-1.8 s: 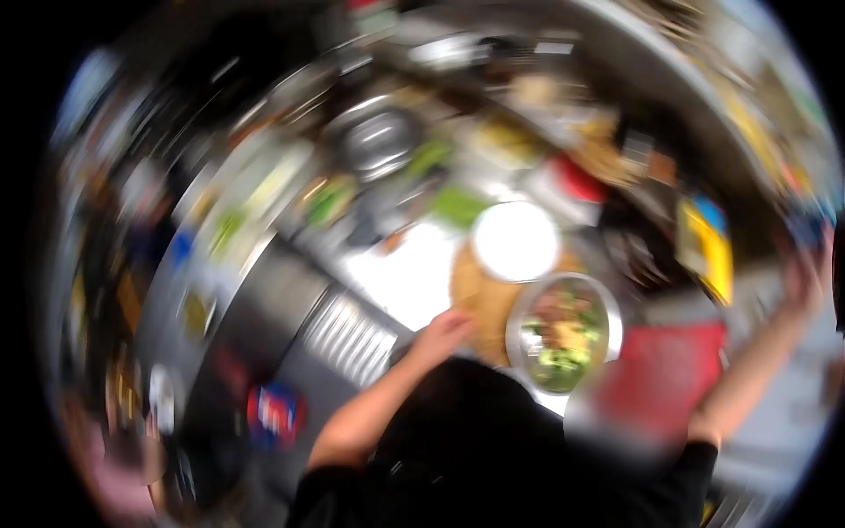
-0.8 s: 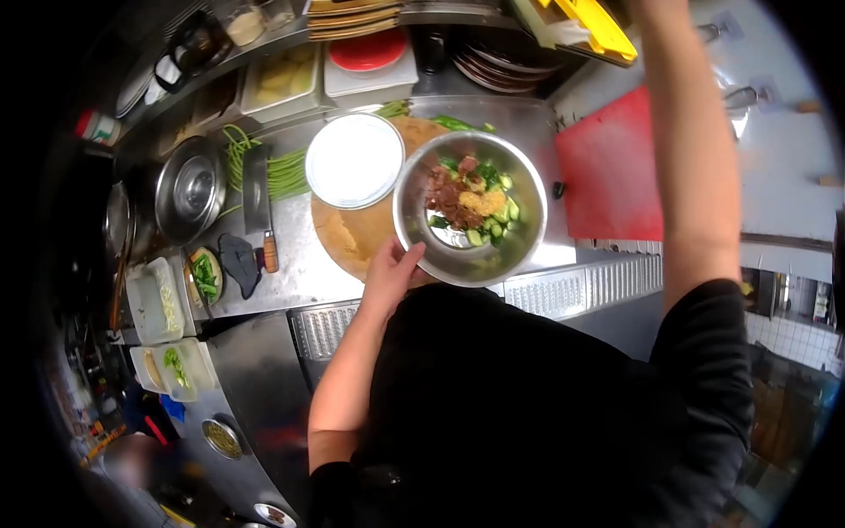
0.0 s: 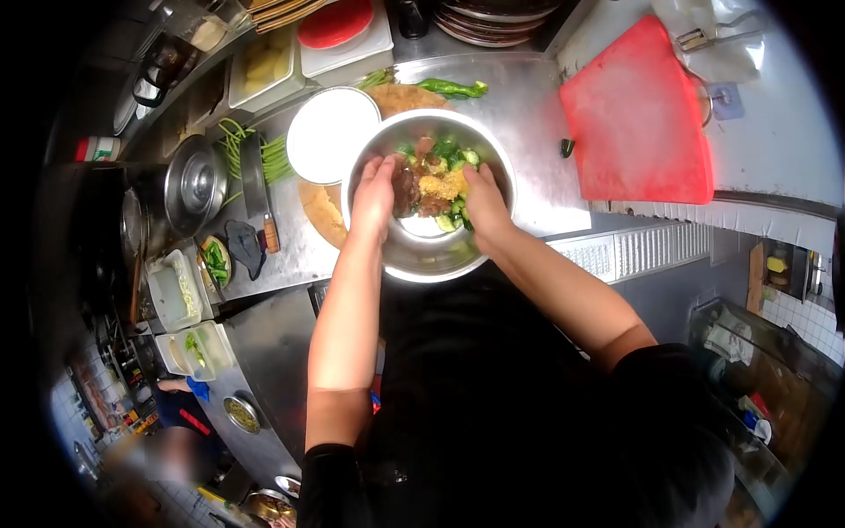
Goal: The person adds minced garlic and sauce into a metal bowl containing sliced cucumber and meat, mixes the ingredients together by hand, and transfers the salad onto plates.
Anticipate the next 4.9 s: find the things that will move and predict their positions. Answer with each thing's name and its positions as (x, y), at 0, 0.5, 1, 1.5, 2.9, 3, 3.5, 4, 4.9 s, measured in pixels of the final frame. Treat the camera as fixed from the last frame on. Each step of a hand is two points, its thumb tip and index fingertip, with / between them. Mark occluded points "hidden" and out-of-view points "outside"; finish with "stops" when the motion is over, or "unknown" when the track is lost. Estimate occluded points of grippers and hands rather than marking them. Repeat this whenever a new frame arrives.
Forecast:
cucumber and meat salad: (434, 185) (429, 192) (426, 200) stops
left hand: (392, 161)/(387, 158) (407, 165)/(411, 158) (410, 163)/(418, 160) (401, 174)/(413, 184) (395, 138)/(411, 149) (399, 137)/(419, 150) (388, 161)/(417, 177) (384, 142)/(417, 156) (382, 145)/(408, 158)
right hand: (464, 169)/(474, 166) (430, 176)/(432, 165) (419, 169)/(422, 161) (445, 183)/(437, 190) (443, 142)/(431, 148) (435, 141)/(420, 153) (454, 158)/(431, 170) (444, 143)/(422, 151) (450, 139)/(434, 155)

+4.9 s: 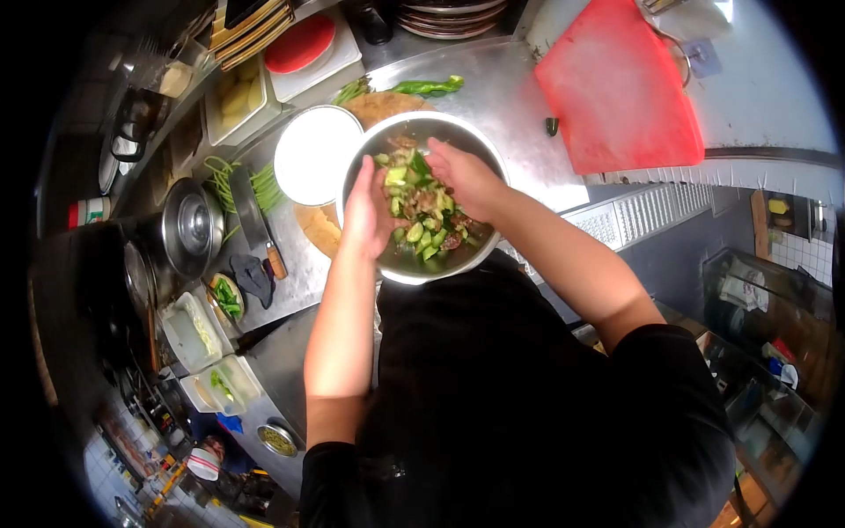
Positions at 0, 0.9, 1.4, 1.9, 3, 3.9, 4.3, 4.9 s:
left hand: (368, 159)/(396, 166) (371, 150)/(407, 159) (379, 166)/(409, 169) (360, 179)/(378, 185) (377, 178)/(397, 185) (385, 169)/(411, 184) (382, 159)/(397, 162) (376, 165)/(411, 178)
right hand: (433, 142)/(420, 159) (412, 145)/(400, 163) (426, 165)/(411, 178) (456, 159)/(440, 170) (436, 165)/(420, 176) (435, 172)/(416, 185) (433, 152)/(417, 162) (425, 159)/(412, 172)

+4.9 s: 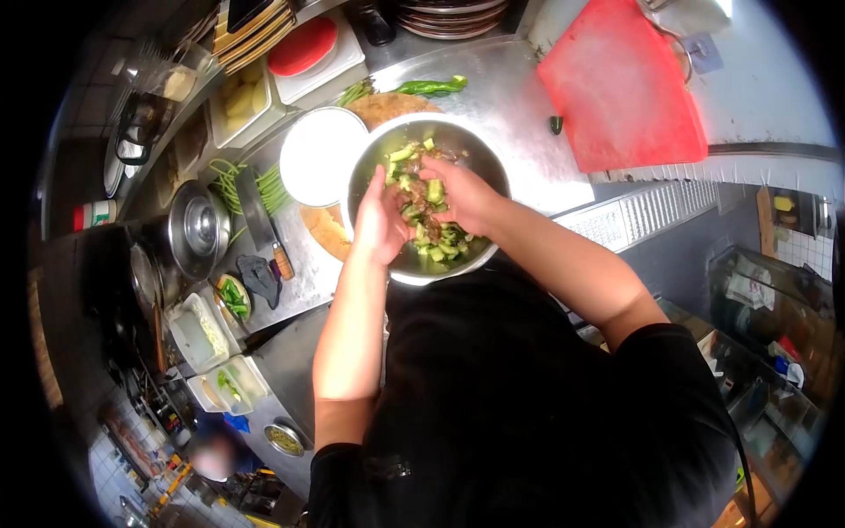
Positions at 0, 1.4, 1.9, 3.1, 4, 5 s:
cucumber and meat salad: (426, 202) (430, 211) (426, 224) (424, 211) (434, 223) (432, 210)
left hand: (380, 166)/(416, 178) (382, 163)/(407, 173) (379, 153)/(396, 174) (383, 173)/(411, 183) (417, 188)/(405, 190) (411, 174)/(405, 186)
right hand: (429, 159)/(417, 172) (431, 155)/(416, 172) (428, 157)/(423, 172) (436, 165)/(419, 177) (443, 189)/(447, 190) (438, 166)/(435, 175)

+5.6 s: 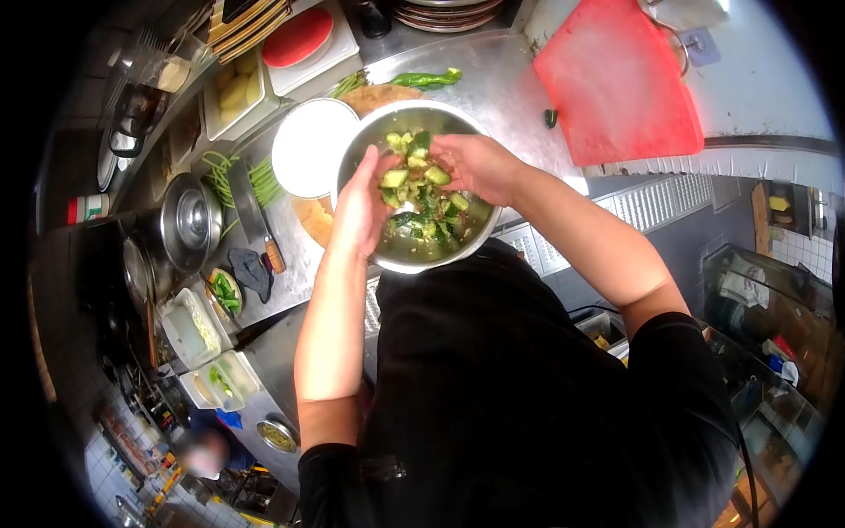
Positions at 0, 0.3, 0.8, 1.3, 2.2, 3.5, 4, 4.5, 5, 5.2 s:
cucumber and meat salad: (417, 185) (419, 187) (420, 187) (413, 188) (413, 188) (413, 188) (413, 188) (423, 204) (428, 216) (427, 208)
left hand: (372, 149)/(402, 161) (366, 152)/(394, 164) (366, 160)/(387, 167) (383, 173)/(388, 169) (360, 170)/(367, 164) (358, 175)/(365, 169) (359, 175)/(367, 169) (389, 159)/(391, 145) (424, 195)/(409, 183) (417, 186)/(411, 174)
right hand: (435, 141)/(417, 151) (443, 165)/(426, 155) (448, 167)/(437, 152) (437, 178)/(430, 173) (433, 165)/(431, 158) (434, 162)/(434, 154) (439, 249)/(429, 232) (413, 184)/(395, 166) (430, 183)/(428, 194) (424, 164)/(411, 180)

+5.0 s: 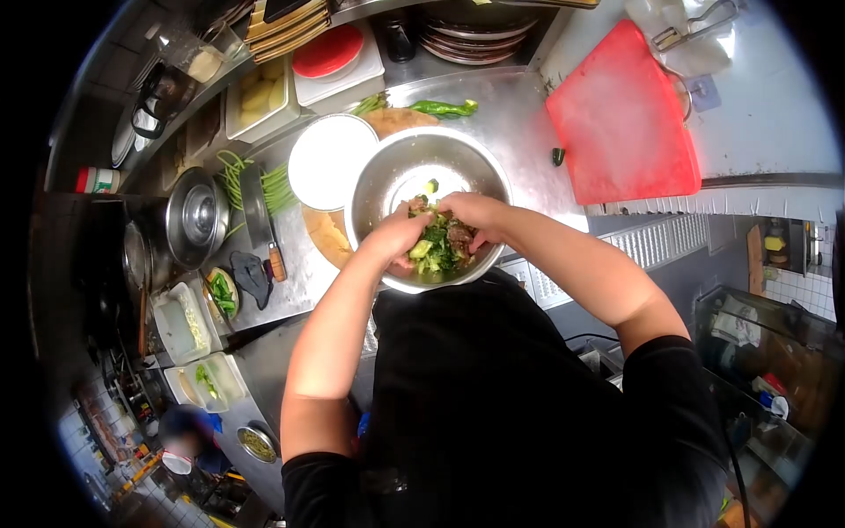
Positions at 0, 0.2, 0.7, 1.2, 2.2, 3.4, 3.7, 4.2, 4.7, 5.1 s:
cucumber and meat salad: (436, 240) (435, 232) (434, 218) (429, 207) (436, 224) (436, 215) (420, 198) (406, 213) (406, 213) (428, 217)
left hand: (435, 219)/(421, 206) (429, 210)/(424, 198) (387, 189)/(392, 187) (392, 184)/(407, 187) (409, 237)/(400, 211) (440, 239)/(434, 207) (417, 216)/(409, 180) (316, 172)/(313, 152) (317, 162)/(309, 142) (410, 210)/(400, 212)
right hand: (441, 209)/(437, 219) (438, 190)/(424, 203) (464, 171)/(457, 169) (460, 169)/(450, 177) (444, 210)/(450, 199) (442, 198)/(433, 203) (416, 168)/(403, 176) (298, 135)/(296, 155) (366, 151)/(371, 151) (430, 187)/(440, 179)

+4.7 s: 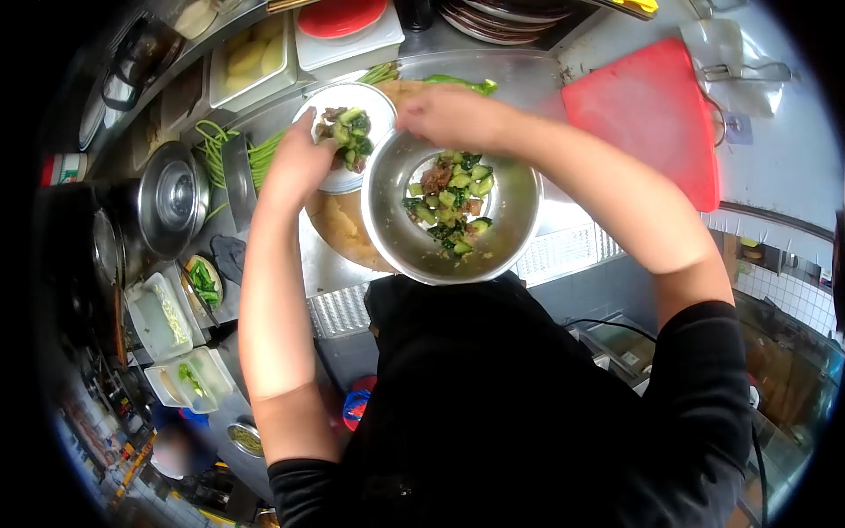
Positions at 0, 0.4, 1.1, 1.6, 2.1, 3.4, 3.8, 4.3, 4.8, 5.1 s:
cucumber and meat salad: (449, 201) (456, 206) (458, 206) (448, 210) (448, 210) (468, 221) (460, 210) stops
left hand: (337, 139)/(323, 113) (438, 198)/(419, 197) (467, 197)/(466, 187) (346, 126)/(350, 117) (326, 131)/(326, 122) (475, 255)/(472, 231) (471, 242)/(465, 216) (339, 145)/(331, 120) (342, 145)/(333, 121) (375, 192)/(359, 193)
right hand: (404, 132)/(403, 131) (456, 173)/(460, 163) (459, 187)/(460, 192) (332, 120)/(341, 124) (326, 127)/(335, 130) (485, 255)/(478, 241) (474, 239)/(474, 223) (346, 136)/(336, 120) (409, 146)/(403, 146) (434, 174)/(433, 159)

